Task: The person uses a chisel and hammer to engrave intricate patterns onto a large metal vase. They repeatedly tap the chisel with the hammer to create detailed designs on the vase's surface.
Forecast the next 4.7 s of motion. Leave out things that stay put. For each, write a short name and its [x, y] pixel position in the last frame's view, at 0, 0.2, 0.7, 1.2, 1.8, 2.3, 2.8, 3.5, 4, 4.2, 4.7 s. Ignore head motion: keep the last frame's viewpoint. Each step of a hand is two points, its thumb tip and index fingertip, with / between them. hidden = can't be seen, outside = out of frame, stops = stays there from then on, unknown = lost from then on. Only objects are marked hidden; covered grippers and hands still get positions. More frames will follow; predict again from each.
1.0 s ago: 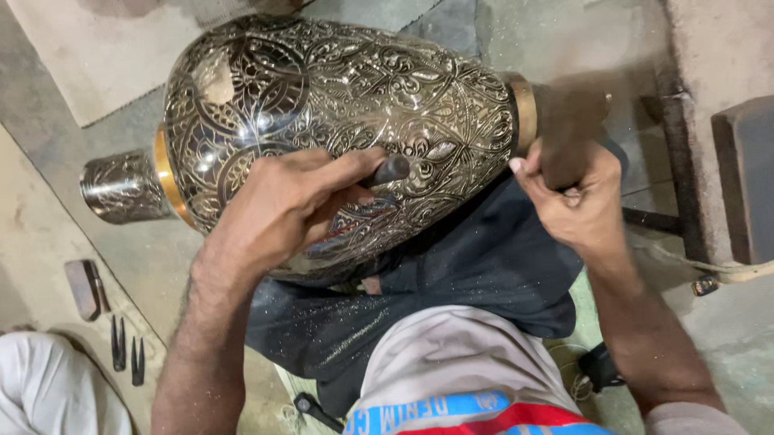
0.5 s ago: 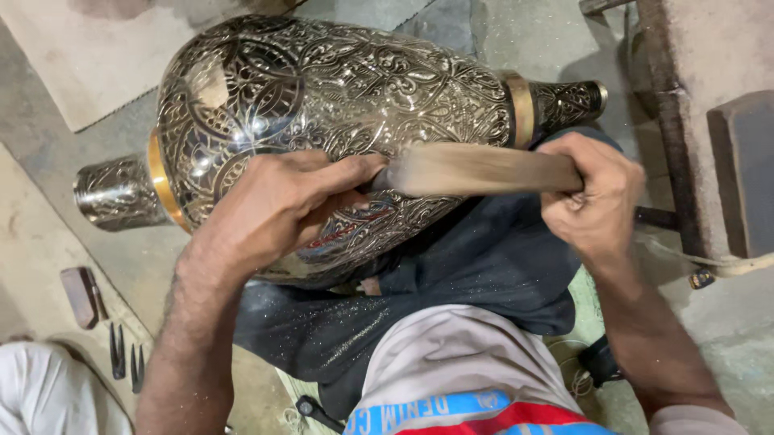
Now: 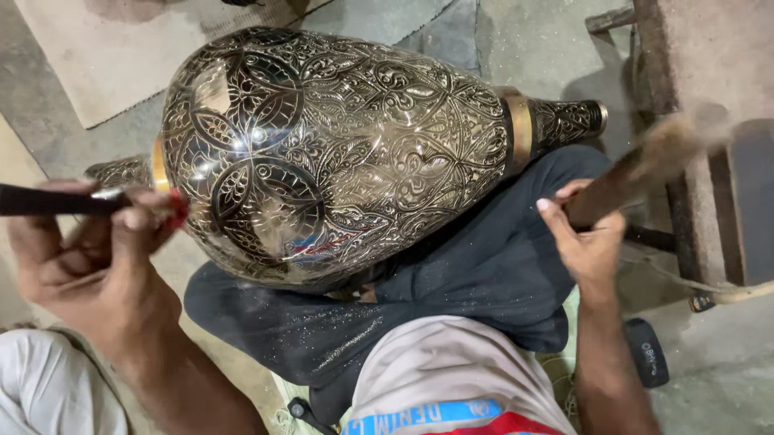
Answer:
dark metal chisel: [85, 202] [130, 214] [277, 163] [279, 198] [271, 200] [273, 192] [269, 187] hidden hidden hidden [284, 194]
wooden mallet stick: [631, 173] [597, 118] [533, 140] [426, 134] [309, 87] [316, 108] [242, 86] [317, 164] [344, 156] [362, 151] [377, 114]
left hand: [135, 199]/[97, 189] [179, 206]/[144, 196] [299, 188]/[273, 154] [290, 214]/[273, 171] [282, 214]/[269, 182] [290, 206]/[269, 172] [278, 218]/[271, 181] [295, 209]/[290, 193] [289, 209]/[285, 188] [287, 207]/[280, 190] [291, 207]/[274, 168]
right hand: [543, 202]/[559, 198] [544, 197]/[561, 180] [520, 219]/[537, 180] [502, 180]/[503, 148] [446, 138]/[444, 121] [465, 111]/[440, 75] [469, 140]/[445, 101] [470, 149]/[445, 104] [507, 135]/[469, 97] [506, 153]/[489, 104] [504, 134]/[488, 95]

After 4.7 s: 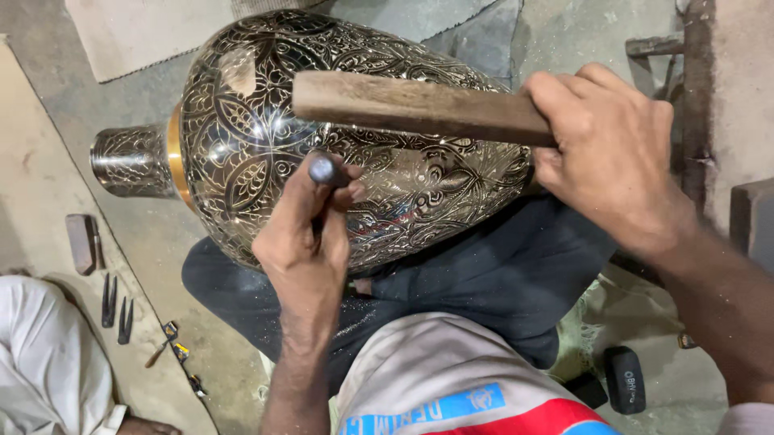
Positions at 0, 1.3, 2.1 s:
wooden mallet stick: [426, 109] [380, 151] [452, 144]
left hand: [330, 189]/[322, 147] [343, 197]/[344, 169] [345, 184]/[348, 168]
right hand: [550, 147]/[543, 106] [563, 148]/[536, 108] [601, 134]/[586, 114]

